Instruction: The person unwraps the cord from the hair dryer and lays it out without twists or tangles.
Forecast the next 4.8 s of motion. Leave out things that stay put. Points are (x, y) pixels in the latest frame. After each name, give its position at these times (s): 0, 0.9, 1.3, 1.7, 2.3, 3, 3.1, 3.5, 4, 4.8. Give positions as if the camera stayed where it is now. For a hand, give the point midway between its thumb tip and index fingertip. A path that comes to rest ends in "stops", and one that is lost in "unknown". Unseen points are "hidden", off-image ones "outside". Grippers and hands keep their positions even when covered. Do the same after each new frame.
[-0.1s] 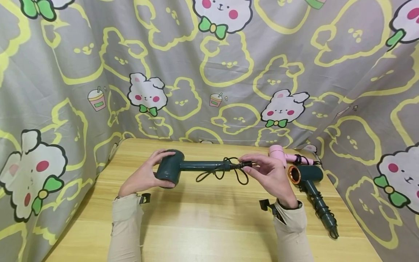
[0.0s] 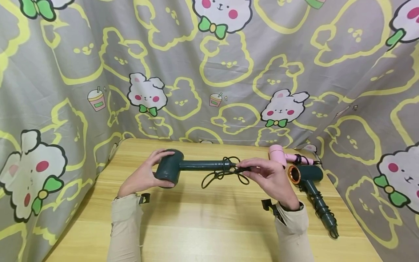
right hand: (243, 171) (236, 182) (239, 179) (243, 168) (250, 155) (254, 154) (254, 155) (254, 163) (246, 172) (240, 176)

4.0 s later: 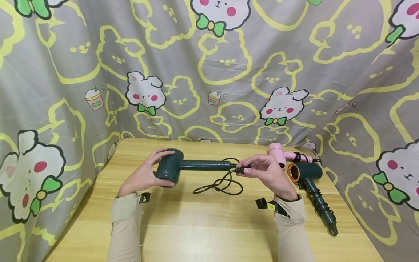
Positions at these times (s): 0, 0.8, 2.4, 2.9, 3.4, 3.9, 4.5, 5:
plain dark green hair dryer with black cord: (183, 165) (181, 163) (177, 158) (176, 154) stops
left hand: (174, 169) (171, 168) (170, 160) (169, 156) (240, 170) (241, 186) (232, 205) (173, 180)
right hand: (245, 170) (239, 175) (325, 148) (309, 150) (250, 170) (249, 171) (248, 181) (275, 174)

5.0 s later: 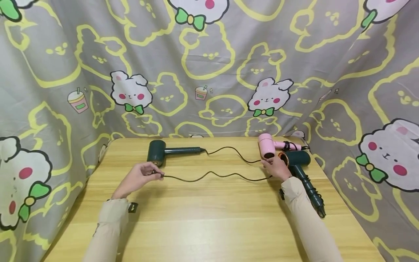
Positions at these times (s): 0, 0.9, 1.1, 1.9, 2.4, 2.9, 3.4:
dark green hair dryer with copper ring and black cord: (299, 170) (299, 170) (299, 170) (299, 170) (316, 178) (318, 191) hidden
left hand: (163, 177) (180, 166) (186, 164) (250, 153) (274, 157) (285, 162) unknown
right hand: (264, 165) (265, 174) (274, 168) (327, 193) (323, 203) (329, 214) unknown

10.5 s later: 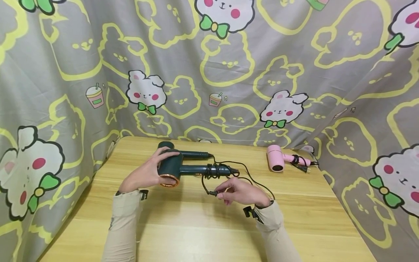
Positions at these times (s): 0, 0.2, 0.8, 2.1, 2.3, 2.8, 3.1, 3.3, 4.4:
dark green hair dryer with copper ring and black cord: (184, 170) (184, 171) (192, 176) (193, 177) (191, 175) (190, 175) (189, 174) stops
left hand: (178, 169) (179, 170) (187, 175) (188, 175) (187, 175) (185, 173) (183, 173) stops
right hand: (216, 197) (217, 198) (237, 187) (251, 164) (249, 166) (242, 176) (237, 185) (237, 189) (239, 193)

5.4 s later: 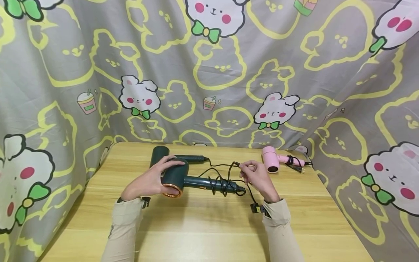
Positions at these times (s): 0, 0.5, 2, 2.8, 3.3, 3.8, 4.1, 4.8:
dark green hair dryer with copper ring and black cord: (187, 181) (188, 181) (181, 175) (177, 170) (175, 169) (174, 170) (176, 172) (180, 175)
left hand: (182, 180) (183, 181) (174, 175) (169, 171) (167, 170) (167, 171) (170, 172) (174, 174)
right hand: (241, 167) (242, 158) (234, 194) (236, 216) (234, 186) (226, 185) (230, 180) (241, 163)

